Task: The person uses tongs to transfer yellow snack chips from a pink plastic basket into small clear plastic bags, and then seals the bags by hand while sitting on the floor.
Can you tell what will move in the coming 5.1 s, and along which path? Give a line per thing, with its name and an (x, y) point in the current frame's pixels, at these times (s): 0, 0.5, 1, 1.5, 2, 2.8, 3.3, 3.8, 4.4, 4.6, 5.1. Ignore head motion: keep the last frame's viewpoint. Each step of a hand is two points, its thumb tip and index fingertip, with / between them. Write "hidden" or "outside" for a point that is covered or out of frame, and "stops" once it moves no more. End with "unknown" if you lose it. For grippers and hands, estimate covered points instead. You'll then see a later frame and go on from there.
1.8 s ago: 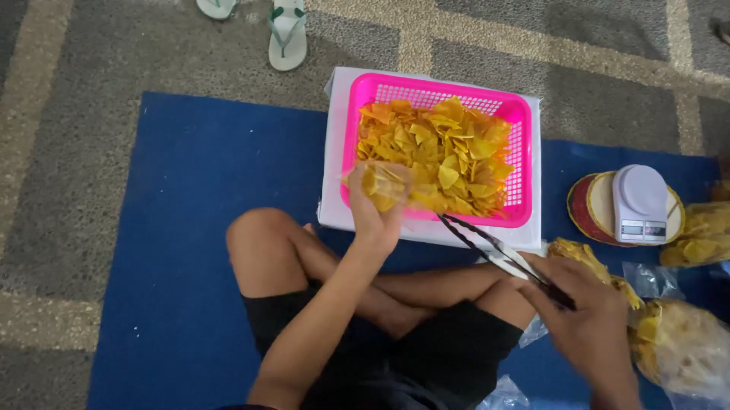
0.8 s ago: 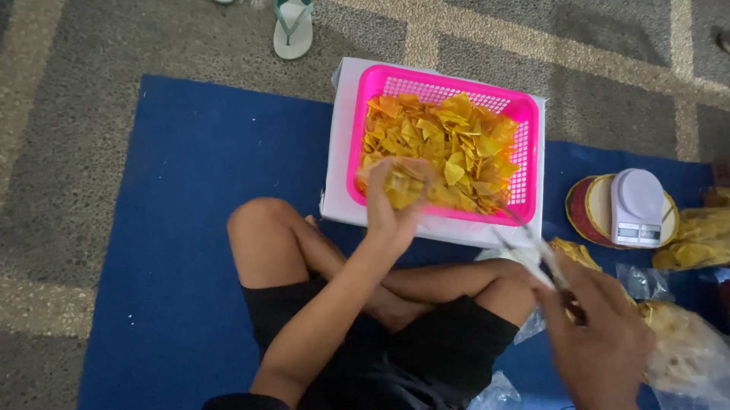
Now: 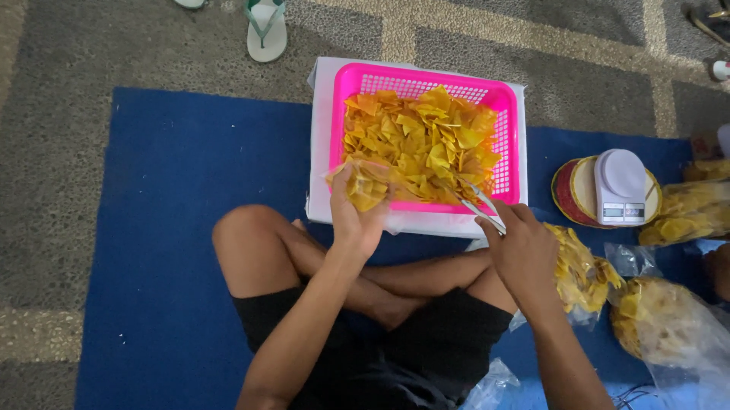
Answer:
metal tongs: (484, 210) (491, 210) (471, 247) (455, 235) (454, 237) (514, 205) (499, 200) (507, 254) (463, 245) (459, 241) (462, 254)
small clear plastic bag of chips: (366, 186) (364, 181) (365, 180) (376, 186) (388, 197) (375, 188) (374, 190) (375, 189) (384, 197) (393, 204) (389, 201)
left hand: (349, 158)/(355, 169) (341, 152)/(350, 164) (346, 159)/(364, 157) (362, 171)/(375, 163) (379, 183)/(389, 179) (353, 170)/(365, 161) (352, 165)/(363, 170) (355, 171)/(368, 164) (371, 185)/(378, 162) (385, 194)/(400, 179) (376, 181)/(386, 170)
right hand: (477, 220)/(494, 204) (491, 232)/(506, 216) (486, 283)/(494, 248) (466, 261)/(481, 236) (461, 260)/(475, 235) (516, 229)/(539, 211) (497, 218)/(514, 210) (525, 290)/(535, 261) (484, 280)/(494, 253) (480, 272)/(490, 246) (482, 289)/(494, 258)

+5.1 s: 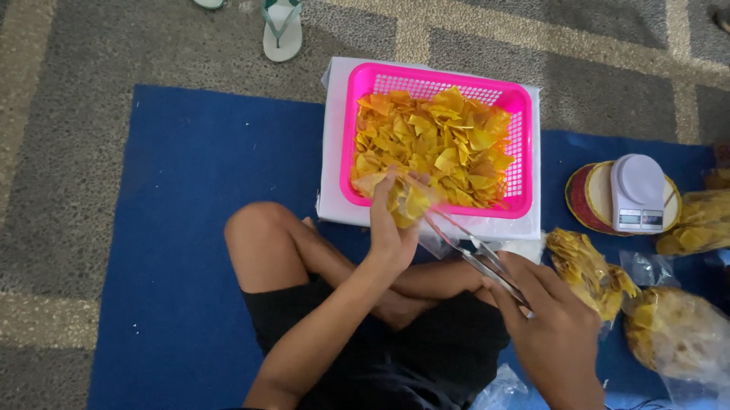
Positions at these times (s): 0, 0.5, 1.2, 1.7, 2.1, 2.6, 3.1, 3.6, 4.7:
metal tongs: (474, 253) (470, 256) (472, 237) (464, 235) (464, 243) (534, 230) (509, 186) (517, 204) (499, 259)
small clear plastic bag of chips: (401, 198) (397, 192) (393, 192) (398, 200) (392, 198) (369, 186) (377, 186) (379, 184) (374, 178)
left hand: (389, 178)/(398, 167) (388, 173)/(396, 164) (377, 176)/(391, 163) (389, 186)/(391, 165) (393, 184)/(392, 173) (353, 164)/(362, 157) (353, 158)/(364, 165) (357, 152)/(367, 165) (347, 158)/(366, 149)
right hand: (494, 289)/(507, 257) (483, 290)/(499, 256) (497, 279)/(511, 250) (484, 271)/(494, 246) (483, 275)/(494, 247) (537, 252)/(560, 227) (510, 200)/(527, 190) (515, 217)/(528, 205) (514, 299)/(523, 264)

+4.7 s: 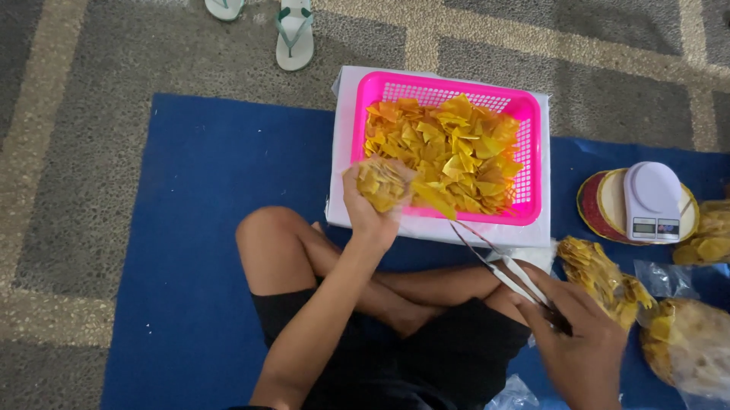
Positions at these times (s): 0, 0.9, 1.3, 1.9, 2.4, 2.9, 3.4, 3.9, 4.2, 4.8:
metal tongs: (506, 269) (474, 273) (462, 270) (461, 269) (456, 269) (458, 266) (464, 264) (461, 262) (458, 259) (485, 266)
small clear plastic bag of chips: (383, 186) (383, 180) (400, 191) (404, 193) (408, 193) (410, 195) (403, 193) (402, 193) (405, 196) (388, 189)
left hand: (357, 166)/(376, 158) (359, 159)/(385, 142) (372, 163)/(401, 144) (372, 166)/(399, 147) (388, 169)/(417, 148) (405, 179)/(416, 154) (397, 179)/(402, 149) (397, 181)/(402, 149) (405, 188)/(418, 167) (370, 168)/(382, 157)
right hand: (521, 309)/(531, 273) (491, 310)/(492, 281) (478, 307)/(476, 279) (478, 306)/(482, 282) (475, 303)/(476, 278) (474, 302)/(480, 279) (477, 301)/(482, 278) (475, 299)/(478, 276) (473, 296)/(475, 275) (489, 303)/(499, 279)

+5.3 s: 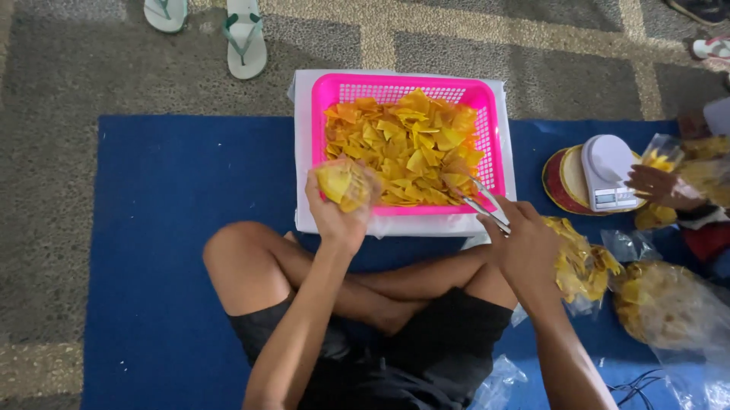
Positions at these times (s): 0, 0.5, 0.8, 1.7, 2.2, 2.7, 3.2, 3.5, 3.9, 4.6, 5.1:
metal tongs: (481, 203) (475, 195) (476, 200) (476, 209) (478, 234) (452, 270) (437, 262) (438, 256) (434, 248) (428, 251) (468, 256)
small clear plastic bag of chips: (347, 186) (344, 186) (343, 184) (342, 185) (343, 184) (347, 185) (352, 189) (348, 188) (352, 193) (363, 198) (346, 193)
left hand: (311, 170)/(341, 156) (306, 168)/(339, 153) (304, 167)/(338, 156) (307, 168)/(336, 158) (315, 166)/(337, 156) (327, 166)/(342, 153) (322, 175)/(338, 153) (325, 179)/(333, 148) (331, 188)/(339, 150) (355, 190)/(362, 169) (328, 174)/(338, 166)
right hand: (478, 215)/(495, 198) (473, 211)/(489, 198) (477, 221)/(492, 208) (472, 218)/(490, 204) (481, 264)/(494, 243) (465, 301)/(470, 273) (453, 295)/(465, 266) (451, 287)/(461, 259) (445, 278)/(458, 253) (432, 274)/(443, 249) (467, 281)/(481, 249)

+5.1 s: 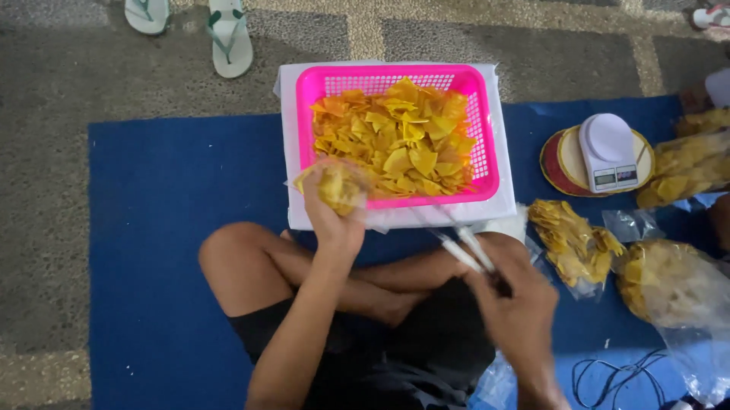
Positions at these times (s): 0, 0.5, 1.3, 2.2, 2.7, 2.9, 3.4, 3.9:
metal tongs: (465, 249) (481, 202) (485, 173) (489, 185) (459, 190) stops
left hand: (319, 170)/(329, 161) (332, 166)/(347, 155) (317, 167)/(337, 163) stops
right hand: (465, 275)/(478, 241) (475, 228)/(504, 208) (501, 191)/(511, 172) (501, 203)/(513, 185) (475, 208)/(481, 190) (473, 208)/(481, 191) (465, 208)/(475, 192) (466, 211)/(477, 188)

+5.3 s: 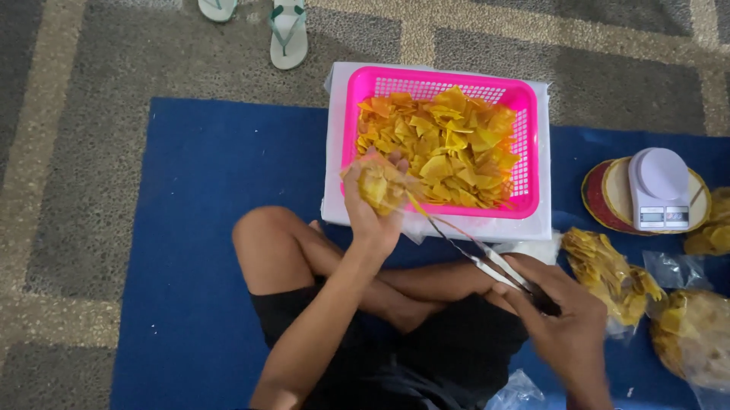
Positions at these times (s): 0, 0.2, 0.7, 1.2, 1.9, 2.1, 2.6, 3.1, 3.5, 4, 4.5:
metal tongs: (490, 262) (487, 257) (479, 260) (464, 256) (465, 262) (467, 258) (466, 267) (460, 266) (460, 263) (461, 262) (454, 263)
left hand: (356, 166)/(374, 152) (359, 170)/(372, 152) (356, 175)/(367, 146) (363, 181)/(373, 146) (356, 178)/(369, 145) (369, 187)/(387, 151) (354, 180)/(372, 144) (348, 178)/(367, 144) (349, 180)/(367, 142) (348, 173)/(378, 145) (363, 171)/(379, 158)
right hand: (509, 299)/(511, 262) (501, 294)/(512, 258) (481, 287)/(496, 259) (468, 284)/(483, 260) (472, 289)/(487, 265) (470, 283)/(488, 261) (472, 297)/(489, 271) (468, 297)/(485, 274) (470, 293)/(484, 273) (471, 292)/(486, 270) (466, 291)/(480, 273)

